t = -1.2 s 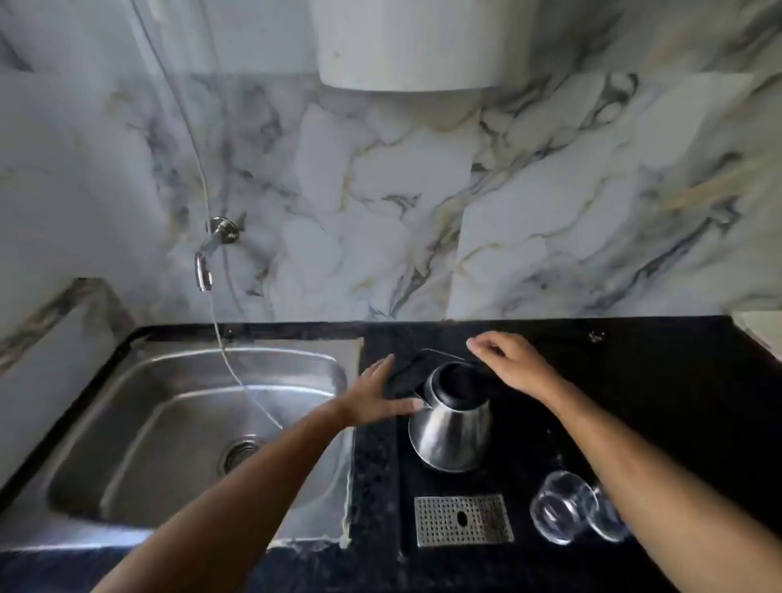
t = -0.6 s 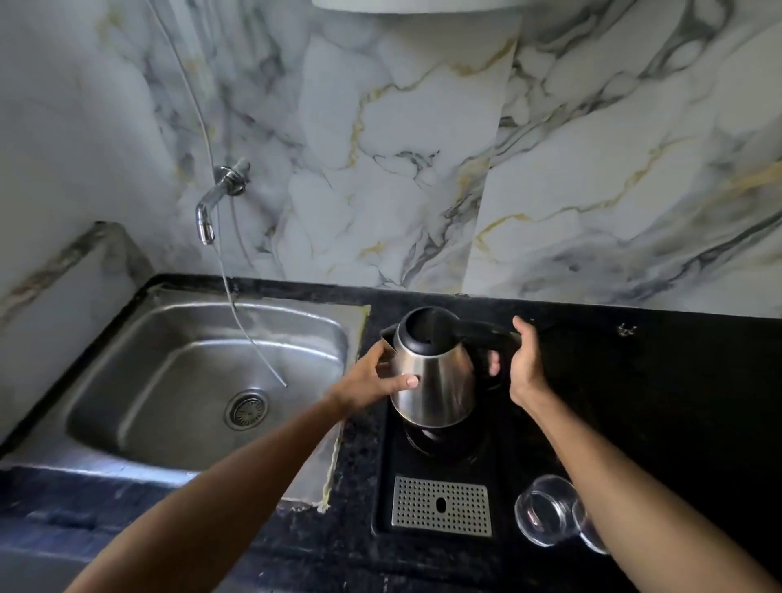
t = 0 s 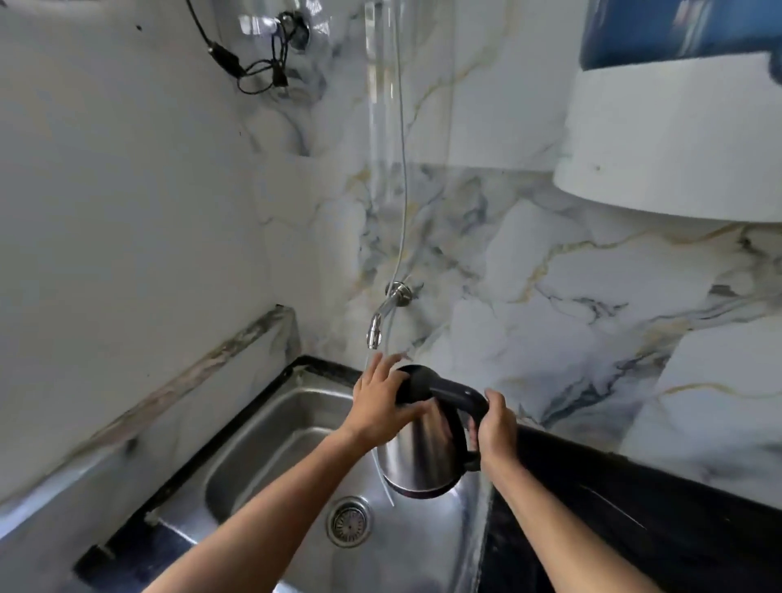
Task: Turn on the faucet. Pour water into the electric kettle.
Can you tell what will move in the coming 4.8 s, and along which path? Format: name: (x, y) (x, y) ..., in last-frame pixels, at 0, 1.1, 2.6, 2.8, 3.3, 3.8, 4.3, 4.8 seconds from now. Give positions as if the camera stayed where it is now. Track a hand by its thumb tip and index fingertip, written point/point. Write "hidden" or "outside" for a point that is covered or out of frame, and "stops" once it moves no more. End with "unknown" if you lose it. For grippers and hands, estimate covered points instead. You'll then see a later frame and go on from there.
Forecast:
stainless steel electric kettle: (423, 435) (380, 404) (371, 397) stops
left hand: (431, 401)/(412, 371) (384, 327)/(371, 325) (365, 302)/(376, 325) (337, 290)/(369, 324) (338, 287)/(373, 324) (339, 287)/(372, 323) (340, 289)/(371, 324) (352, 301)/(371, 326)
right hand: (486, 391)/(472, 428) (436, 383)/(423, 405) (429, 376)/(414, 395) stops

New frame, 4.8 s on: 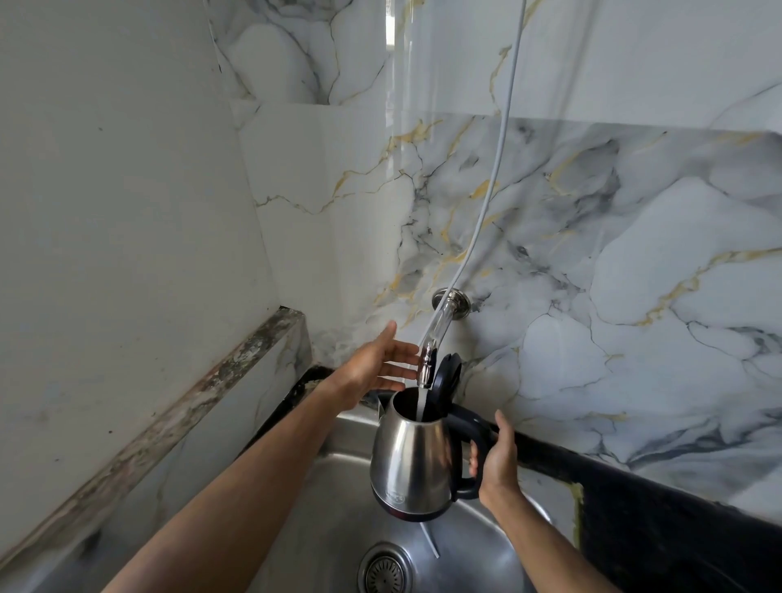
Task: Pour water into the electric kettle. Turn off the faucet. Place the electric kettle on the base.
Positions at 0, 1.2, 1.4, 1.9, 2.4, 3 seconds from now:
stainless steel electric kettle: (418, 456) (430, 469) (441, 499) (483, 578) outside outside
left hand: (395, 323)/(419, 355) (452, 365)/(449, 325) (468, 437)/(475, 391) (491, 517)/(477, 481) outside outside
right hand: (493, 415)/(475, 449) (505, 421)/(490, 460) (521, 443)/(505, 485) (581, 505)/(552, 547) outside outside

